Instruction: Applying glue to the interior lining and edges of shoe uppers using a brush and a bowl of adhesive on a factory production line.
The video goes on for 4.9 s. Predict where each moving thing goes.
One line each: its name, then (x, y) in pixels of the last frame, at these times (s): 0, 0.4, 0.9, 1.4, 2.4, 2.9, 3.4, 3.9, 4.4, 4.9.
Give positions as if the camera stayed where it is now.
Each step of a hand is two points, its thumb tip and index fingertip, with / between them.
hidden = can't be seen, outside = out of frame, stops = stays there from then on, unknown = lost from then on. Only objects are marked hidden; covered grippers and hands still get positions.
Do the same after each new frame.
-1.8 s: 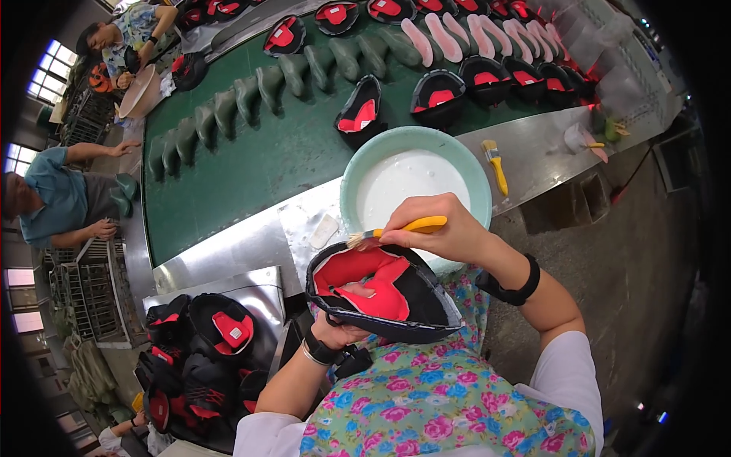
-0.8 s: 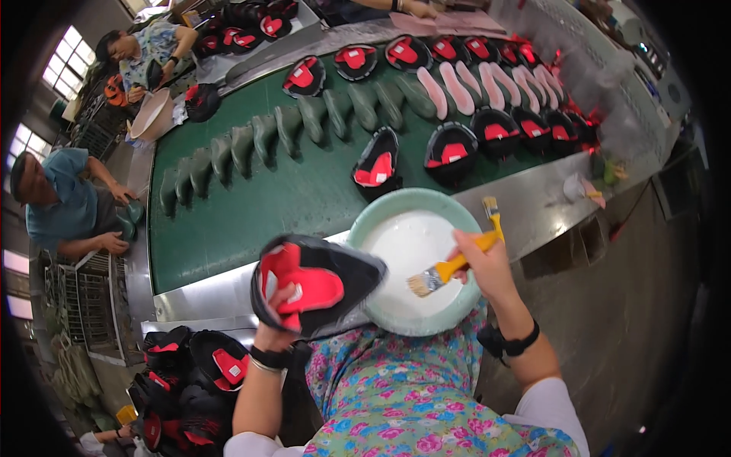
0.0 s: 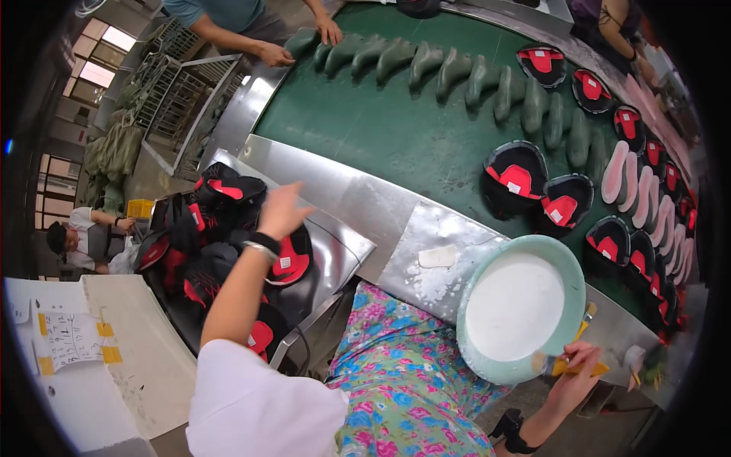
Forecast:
yellow-handled glue brush: (568, 366) (507, 359) (469, 358) (505, 360) (508, 322) (464, 377) (520, 319) (478, 310) (535, 345) (519, 336)
black shoe upper with red lining: (288, 257) (320, 237) (441, 280) (397, 323) (424, 318) (427, 292) (397, 287) (403, 334) (413, 166) (472, 157)
left hand: (309, 209)/(300, 183) (305, 207)/(295, 193) (377, 242)/(396, 212) (381, 322)/(393, 301) (410, 309)/(424, 286) (408, 283)/(411, 265) (374, 264)/(392, 262) (397, 313)/(419, 304) (390, 169)/(407, 164) (430, 194)/(437, 181)
right hand: (597, 347)/(573, 363) (483, 344)/(484, 339) (445, 354)/(439, 346) (489, 352)/(507, 341) (507, 332)/(512, 325) (462, 375)/(465, 374) (513, 320)/(519, 313) (474, 312)/(477, 310) (552, 340)/(548, 346) (538, 331)/(531, 338)

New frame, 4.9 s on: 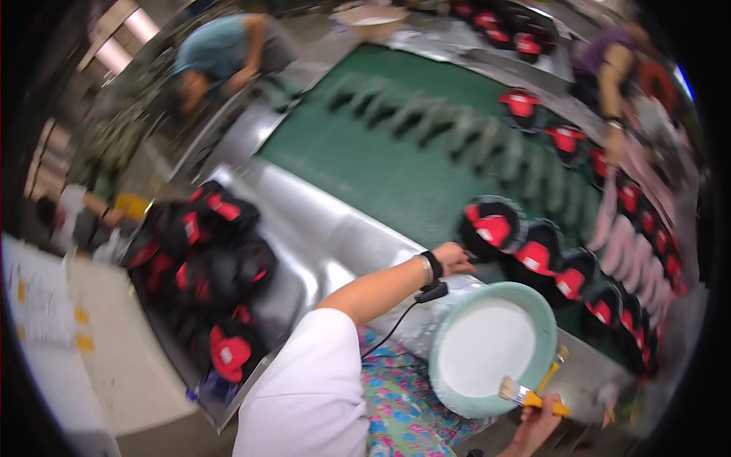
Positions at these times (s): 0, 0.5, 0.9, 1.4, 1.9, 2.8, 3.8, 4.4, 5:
yellow-handled glue brush: (533, 399) (533, 400) (529, 416) (518, 395) (454, 368) (493, 367) (460, 403) (463, 366) (470, 371)
black shoe upper with red lining: (248, 265) (248, 265) (266, 231) (330, 193) (461, 302) (387, 377) (420, 325) (395, 338) (398, 352)
left hand: (463, 262)/(469, 251) (284, 295)/(278, 251) (290, 229)/(286, 220) (295, 186)/(297, 184) (391, 262)/(403, 262) (366, 368)/(383, 361) (386, 320)/(397, 304) (389, 314)/(405, 313) (393, 331)/(398, 341)
right hand: (551, 395)/(543, 401) (558, 378)/(544, 390) (551, 394)/(535, 404) (523, 369)/(511, 379) (426, 361)/(438, 340) (489, 365)/(493, 364) (460, 396)/(456, 402) (470, 372)/(476, 365) (465, 367)/(469, 369)

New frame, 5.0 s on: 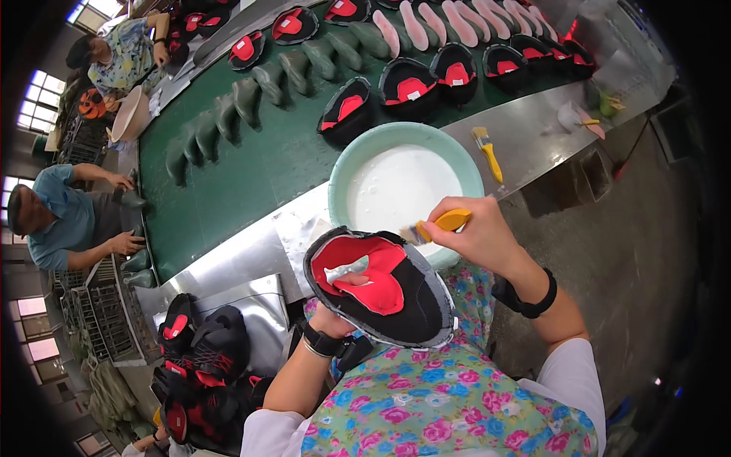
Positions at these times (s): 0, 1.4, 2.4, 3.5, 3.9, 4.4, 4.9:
yellow-handled glue brush: (435, 226) (472, 201) (388, 230) (419, 216) (417, 211) (424, 217) (418, 260)
black shoe upper with red lining: (379, 287) (304, 140) (322, 131) stops
black shoe upper with red lining: (219, 343) (219, 343) (187, 286) (346, 353) (347, 300) (358, 270) (337, 245)
left hand: (355, 279)/(370, 280) (303, 188)/(296, 178) (178, 304)/(186, 294) (335, 353)/(339, 327) (332, 314)/(333, 298) (338, 284)/(338, 268) (316, 262)/(312, 246)
right hand: (426, 230)/(434, 226) (480, 180)/(480, 190) (362, 240)/(363, 234) (411, 212)/(416, 213) (414, 217)/(415, 207) (419, 218)/(423, 215) (410, 257)/(417, 255)

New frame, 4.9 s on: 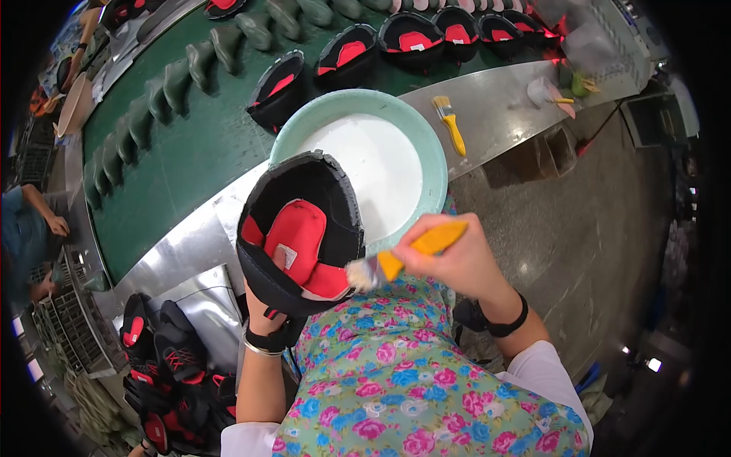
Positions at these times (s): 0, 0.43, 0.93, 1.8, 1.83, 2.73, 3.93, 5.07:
yellow-handled glue brush: (407, 254) (354, 223) (380, 228) (429, 193) (428, 191) (501, 187) (483, 206) (491, 200)
black shoe upper with red lining: (300, 234) (306, 281) (332, 293) (288, 83) stops
left hand: (275, 254)/(268, 233) (277, 275)/(291, 253) (287, 283)/(298, 263) (208, 170)/(215, 170) (204, 178)/(212, 177) (368, 382)/(379, 375) (300, 383)/(318, 390) (306, 371)/(315, 388)
right hand: (398, 251)/(404, 247) (358, 228)/(351, 213) (373, 224)/(387, 229) (428, 178)/(426, 195) (427, 177)/(425, 194) (524, 164)/(514, 173) (496, 183)/(493, 191) (506, 180)/(503, 187)

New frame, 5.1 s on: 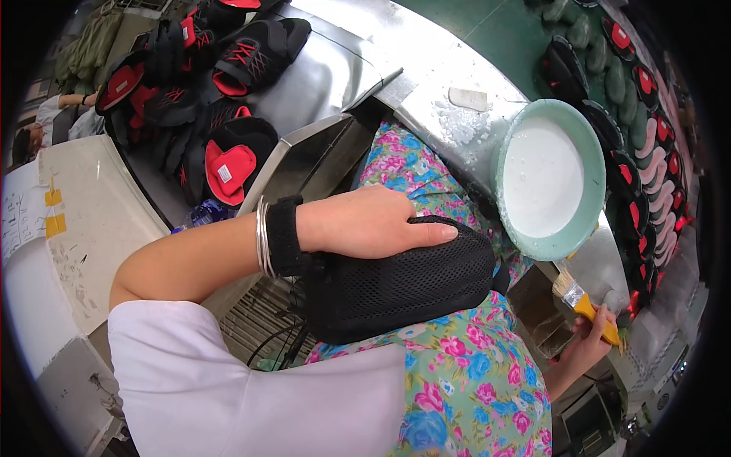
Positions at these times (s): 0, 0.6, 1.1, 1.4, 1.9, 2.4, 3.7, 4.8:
yellow-handled glue brush: (587, 306) (563, 329) (564, 326) (564, 327) (582, 303) (581, 275) (564, 210) (567, 226)
black shoe upper with red lining: (238, 163) (238, 163) (238, 163) (238, 163) (238, 163) (238, 163) (520, 82) (430, 173)
left hand: (450, 234)/(386, 244) (421, 247)/(373, 248) (415, 246)/(379, 243) (409, 269)/(376, 245) (304, 275)/(312, 266) (304, 323)/(302, 313) outside (461, 182)/(469, 150)
right hand: (605, 310)/(597, 310) (580, 328)/(571, 330) (581, 326)/(573, 327) (580, 327)/(573, 327) (597, 299)/(589, 300) (599, 271)/(591, 275) (531, 191)/(546, 177) (561, 225)/(567, 222)

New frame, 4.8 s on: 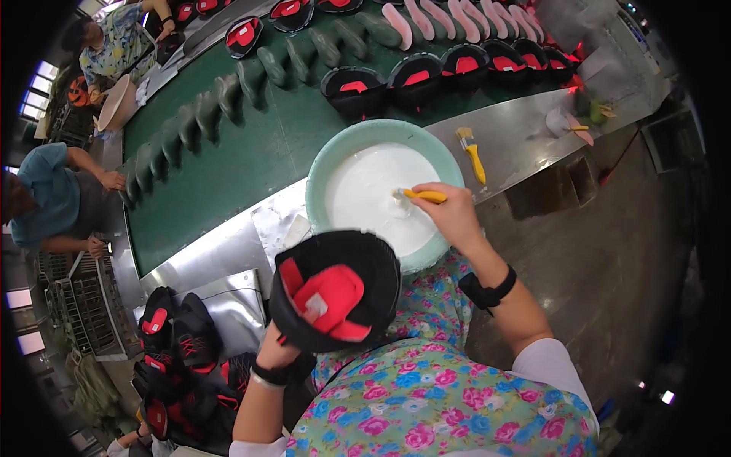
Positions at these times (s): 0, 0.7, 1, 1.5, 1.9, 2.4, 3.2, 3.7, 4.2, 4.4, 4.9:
yellow-handled glue brush: (420, 195) (410, 246) (408, 234) (310, 279) (420, 216) (390, 237) (337, 294) (422, 204) (396, 193) (383, 210) (329, 213)
black shoe upper with red lining: (336, 291) (324, 252) (308, 247) (328, 304) (315, 300) (307, 304) (238, 261) (254, 118) (276, 133) (276, 121) (238, 148)
left hand: (318, 312)/(308, 283) (309, 279)/(286, 245) (293, 274)/(274, 246) (298, 268)/(311, 251) (296, 287)/(299, 276) (281, 301)/(280, 282) (225, 266)/(220, 244) (267, 142)/(255, 133) (299, 166)/(298, 153) (307, 154)/(317, 153) (179, 311)/(161, 313)
right hand: (416, 204)/(418, 193) (402, 244)/(413, 248) (402, 233)/(410, 237) (324, 288)/(307, 271) (408, 219)/(410, 216) (381, 235)/(388, 233) (340, 290)/(340, 281) (424, 199)/(426, 199) (404, 186)/(405, 187) (387, 202)/(391, 204) (326, 208)/(337, 199)

